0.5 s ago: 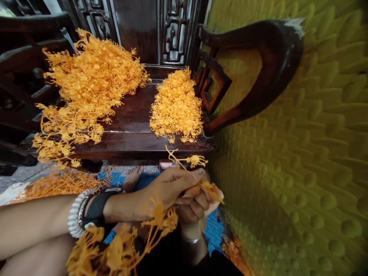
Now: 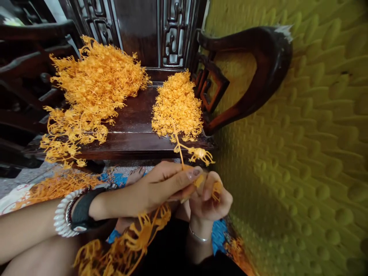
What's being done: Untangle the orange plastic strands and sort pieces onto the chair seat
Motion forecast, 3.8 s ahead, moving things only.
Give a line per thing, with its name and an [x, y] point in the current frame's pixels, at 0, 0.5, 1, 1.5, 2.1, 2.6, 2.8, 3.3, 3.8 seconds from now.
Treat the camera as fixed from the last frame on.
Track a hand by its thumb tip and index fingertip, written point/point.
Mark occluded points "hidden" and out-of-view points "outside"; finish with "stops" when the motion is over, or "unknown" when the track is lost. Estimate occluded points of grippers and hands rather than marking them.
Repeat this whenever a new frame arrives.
branched orange plastic strand: [149, 222] [161, 223] [183, 209] [164, 212] [165, 205] [170, 212] [149, 199] [156, 193] [165, 192]
handful of orange plastic pieces: [216, 190] [219, 182] hidden hidden hidden [227, 176] [264, 195] hidden hidden
left hand: [205, 167]/[181, 196] [214, 195]/[192, 208] [204, 178]/[186, 186] [194, 169]/[187, 181] [208, 178]/[188, 187] [205, 165]/[180, 177] [182, 118]/[159, 149] [179, 123]/[188, 141] [180, 122]/[201, 137]
right hand: [217, 181]/[206, 196] [232, 172]/[211, 181] [205, 172]/[202, 192] [186, 178]/[184, 188] unknown

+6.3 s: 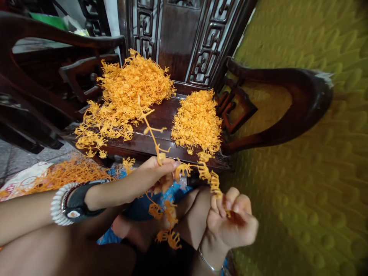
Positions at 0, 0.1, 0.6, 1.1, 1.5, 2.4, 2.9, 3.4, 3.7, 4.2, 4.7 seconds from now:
branched orange plastic strand: [175, 169] [174, 162] [188, 192] [184, 202] [194, 168] [171, 156] [169, 151] [171, 152] [176, 157] [176, 168] [177, 176]
handful of orange plastic pieces: [228, 212] [223, 215] [205, 224] [191, 231] [180, 237] [207, 213] [217, 122] hidden hidden hidden hidden
left hand: [180, 164]/[173, 179] [182, 164]/[178, 176] [199, 186]/[201, 187] [196, 193]/[184, 202] [199, 160]/[197, 177] [177, 151]/[176, 164] [162, 145]/[159, 150] [164, 144]/[165, 153] [172, 152]/[174, 159] [188, 159]/[186, 172] [175, 171]/[175, 182]
right hand: [243, 204]/[235, 216] [242, 209]/[225, 225] [203, 194]/[189, 193] [198, 213]/[192, 223] [187, 233]/[182, 238] [215, 203]/[205, 211] [213, 121]/[211, 119] [211, 129]/[201, 132] [233, 175]/[198, 166] [221, 179]/[209, 187] [224, 192]/[224, 196]

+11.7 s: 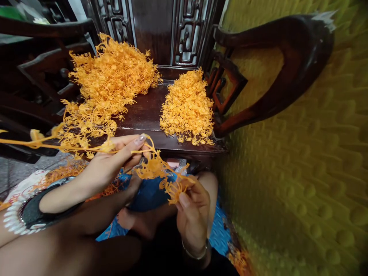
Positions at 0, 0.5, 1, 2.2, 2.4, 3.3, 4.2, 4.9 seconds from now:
branched orange plastic strand: [144, 157] [136, 158] [157, 177] [149, 147] [148, 164] [123, 155] [134, 140] [139, 137]
small pile of orange plastic pieces: [187, 108] [187, 108] [187, 108] [187, 108] [187, 108] [181, 102] [184, 100] [185, 103]
handful of orange plastic pieces: [177, 190] [165, 191] [178, 204] [204, 207] [199, 137] hidden hidden hidden
left hand: [147, 139]/[147, 157] [133, 134]/[136, 153] [153, 150]/[154, 181] [150, 128]/[147, 153] [153, 149]/[139, 178] [114, 147]/[103, 173] [132, 138]/[134, 158] [139, 138]/[139, 157]
right hand: [180, 193]/[177, 193] [166, 194]/[171, 199] [181, 206]/[187, 213] [204, 205]/[202, 215] [196, 135]/[200, 147] [176, 124]/[205, 104] [197, 114]/[198, 103] [176, 91]/[178, 79]

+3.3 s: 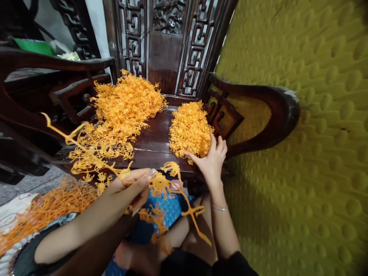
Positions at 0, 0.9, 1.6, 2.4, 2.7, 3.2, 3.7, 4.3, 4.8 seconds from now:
branched orange plastic strand: [156, 182] [169, 169] [171, 166] [173, 156] [160, 147] [190, 179] [185, 188] [183, 203] [201, 218]
handful of orange plastic pieces: hidden hidden hidden hidden hidden hidden hidden [221, 204] [210, 175]
left hand: [149, 175]/[138, 201] [170, 169]/[168, 186] [172, 167]/[171, 184] [173, 159]/[177, 177] [162, 149]/[165, 179] [198, 177]/[195, 196] [199, 189]/[191, 201] [197, 196]/[189, 215] [234, 219]/[195, 244]
right hand: [187, 149]/[211, 133] [203, 141]/[204, 132] [185, 121]/[186, 110] [194, 156]/[193, 145] [196, 165]/[208, 158] [234, 191]/[209, 182] [203, 206]/[208, 176] [218, 196]/[220, 203] unknown

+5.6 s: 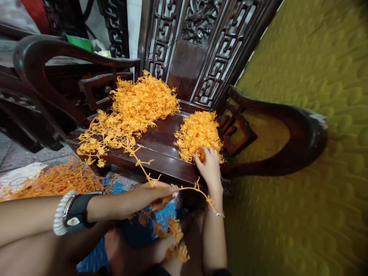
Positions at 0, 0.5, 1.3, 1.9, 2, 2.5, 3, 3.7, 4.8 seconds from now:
branched orange plastic strand: [170, 192] [177, 206] [199, 220] [190, 223] [190, 221] [191, 209] [206, 208] [184, 192] hidden
left hand: [179, 187]/[163, 202] [189, 168]/[180, 182] [197, 238]/[178, 249] [171, 267]/[166, 251] [172, 261]/[165, 248] [181, 214]/[175, 229] [184, 246]/[200, 202] [189, 188]/[181, 195] unknown
right hand: [196, 152]/[197, 149] [232, 196]/[205, 180] [229, 222]/[211, 204] [200, 227]/[200, 213] [197, 225]/[198, 210] [203, 212]/[199, 209] [206, 208]/[197, 216] [186, 196]/[182, 197] unknown

